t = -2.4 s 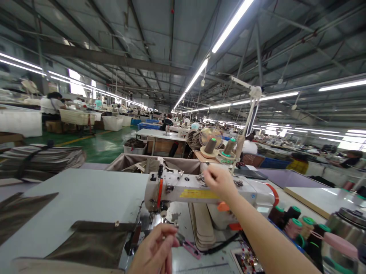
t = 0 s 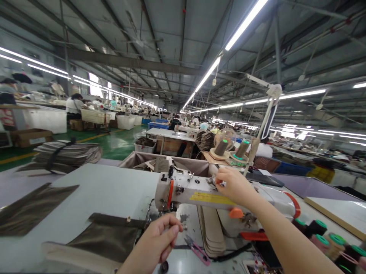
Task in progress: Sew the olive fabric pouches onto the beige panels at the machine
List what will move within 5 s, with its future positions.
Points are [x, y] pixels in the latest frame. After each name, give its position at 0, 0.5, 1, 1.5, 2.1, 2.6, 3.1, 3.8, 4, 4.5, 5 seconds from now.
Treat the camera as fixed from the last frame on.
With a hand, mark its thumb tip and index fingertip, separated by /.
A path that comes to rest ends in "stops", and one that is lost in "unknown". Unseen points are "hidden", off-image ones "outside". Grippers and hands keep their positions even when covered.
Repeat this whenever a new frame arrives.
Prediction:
pink-handled scissors: [197, 250] [197, 250] [197, 250] [197, 250] [197, 250] [197, 250] [197, 250] [220, 205] [222, 194] [217, 185] [237, 249]
metal bobbin case: hidden hidden hidden hidden hidden hidden hidden hidden [156, 257] [159, 257] [149, 247]
left hand: [186, 224]/[185, 230] [175, 238]/[173, 245] [177, 240]/[175, 247] [177, 243]/[177, 248] [174, 245]/[175, 251] [172, 249]/[174, 256] [170, 251]/[173, 256] [169, 243]/[171, 251] [172, 248]/[174, 257] [173, 251]/[177, 258] [151, 252]/[160, 235]

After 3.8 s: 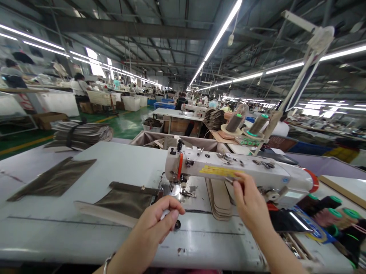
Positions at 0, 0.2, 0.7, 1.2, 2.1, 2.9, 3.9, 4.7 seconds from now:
pink-handled scissors: [230, 180] [233, 169] [228, 160] [243, 218] [244, 227] [244, 227] hidden hidden
bobbin of dark thread: [177, 225] [177, 225] [177, 225] [177, 225] [193, 233] [178, 229] hidden hidden
metal bobbin case: hidden [168, 220] [170, 220] [161, 211] hidden [176, 230] [167, 227] [173, 229]
left hand: [179, 210]/[181, 216] [182, 214]/[184, 220] [184, 216]/[188, 222] [163, 215]/[170, 202] [174, 231]/[180, 233] [184, 243]/[184, 223] [170, 228]/[169, 218] [175, 233]/[177, 224]
right hand: [234, 185]/[232, 175] [238, 174]/[237, 166] [243, 166]/[231, 157] [244, 220]/[240, 209] [196, 230]/[188, 226] [185, 239]/[179, 229] [239, 229]/[236, 225] unknown

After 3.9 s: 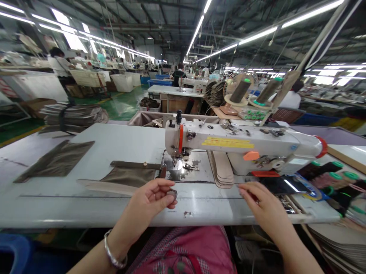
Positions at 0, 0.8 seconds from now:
left hand: [175, 196]/[174, 187] [180, 199]/[181, 192]

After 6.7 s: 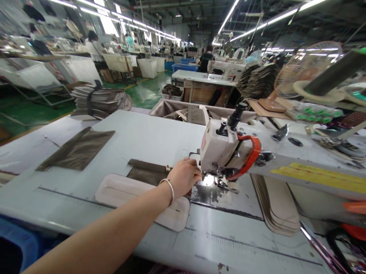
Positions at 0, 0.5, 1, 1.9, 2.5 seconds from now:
left hand: [202, 177]/[199, 182] [202, 177]/[200, 182] [208, 199]/[208, 200] [206, 194]/[205, 196] [195, 169]/[195, 171]

